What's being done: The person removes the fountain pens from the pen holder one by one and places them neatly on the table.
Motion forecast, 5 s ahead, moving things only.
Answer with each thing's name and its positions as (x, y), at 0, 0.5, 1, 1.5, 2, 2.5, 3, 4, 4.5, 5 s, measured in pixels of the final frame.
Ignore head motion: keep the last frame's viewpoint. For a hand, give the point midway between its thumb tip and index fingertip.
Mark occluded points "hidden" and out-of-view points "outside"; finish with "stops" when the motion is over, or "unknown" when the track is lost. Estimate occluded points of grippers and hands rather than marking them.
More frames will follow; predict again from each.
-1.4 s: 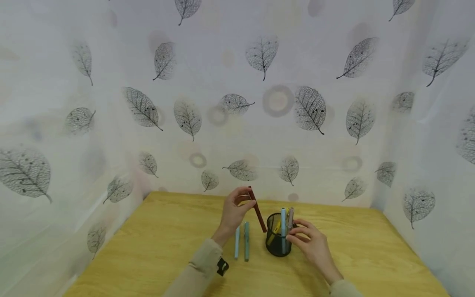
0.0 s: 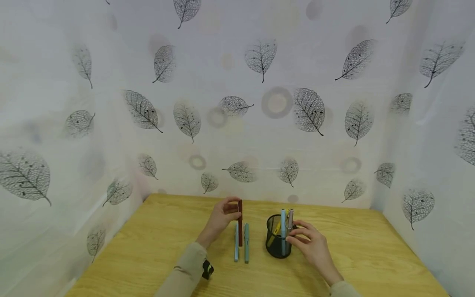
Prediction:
dark red fountain pen: (240, 223) (236, 223) (229, 232) (227, 239) stops
left hand: (240, 207) (235, 209) (230, 218) (227, 226) (231, 228) (232, 233) (228, 230) (241, 215) (250, 211) (261, 212)

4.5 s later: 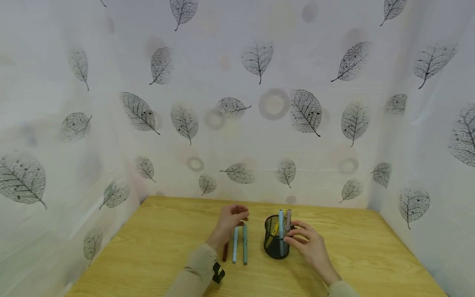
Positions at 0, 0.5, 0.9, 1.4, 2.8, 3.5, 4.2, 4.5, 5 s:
left hand: (248, 212) (259, 213) (270, 214) (277, 214) (281, 216) (279, 216) (277, 220) (279, 217) (282, 217)

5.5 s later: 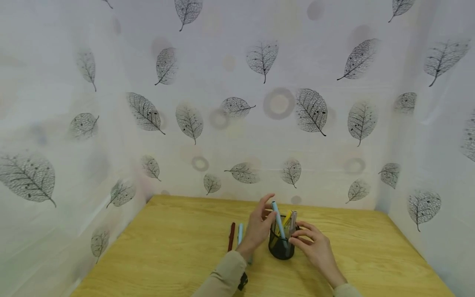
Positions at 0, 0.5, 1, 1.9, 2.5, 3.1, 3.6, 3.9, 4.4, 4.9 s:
light blue fountain pen: (279, 222) (273, 218) (272, 217) (264, 210) (255, 210) (252, 213) (244, 220) (239, 222) (230, 227) (224, 231)
left hand: (276, 203) (265, 197) (264, 200) (255, 196) (247, 195) (246, 197) (240, 203) (236, 206) (229, 210) (224, 216)

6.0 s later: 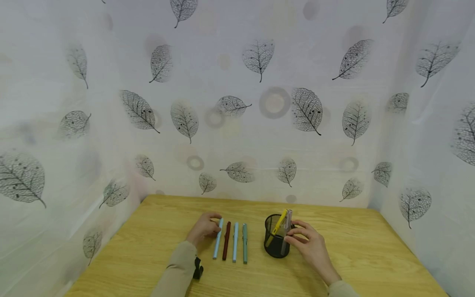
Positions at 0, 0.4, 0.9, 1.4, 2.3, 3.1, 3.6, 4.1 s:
left hand: (220, 225) (219, 226) (218, 226) (222, 217) (240, 210) (270, 213) (281, 210) (288, 214)

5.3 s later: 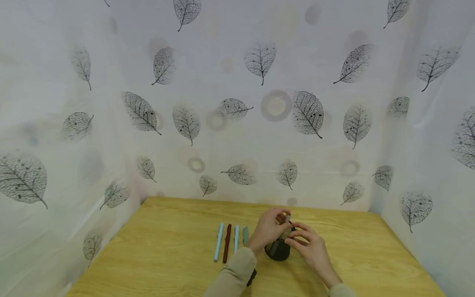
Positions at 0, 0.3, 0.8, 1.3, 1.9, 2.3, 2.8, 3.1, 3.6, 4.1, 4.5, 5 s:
grayish mauve fountain pen: (286, 231) (285, 231) (284, 233) (278, 226) (273, 218) (267, 213) (257, 212) (252, 215) (242, 224) (233, 228) (225, 232) (218, 233)
left hand: (292, 221) (291, 221) (290, 221) (281, 209) (274, 206) (264, 198) (251, 197) (245, 201) (236, 210) (229, 213) (223, 217) (217, 219)

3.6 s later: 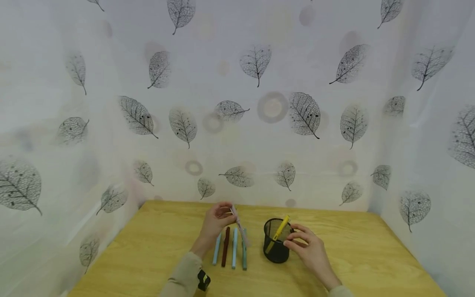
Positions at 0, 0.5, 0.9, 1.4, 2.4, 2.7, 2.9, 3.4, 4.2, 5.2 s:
grayish mauve fountain pen: (240, 226) (232, 231) (223, 235) (216, 236) (210, 243) (209, 245) stops
left hand: (234, 213) (228, 216) (222, 220) (215, 222) (209, 230) (209, 232) (208, 232) (211, 232) (211, 232) (223, 219)

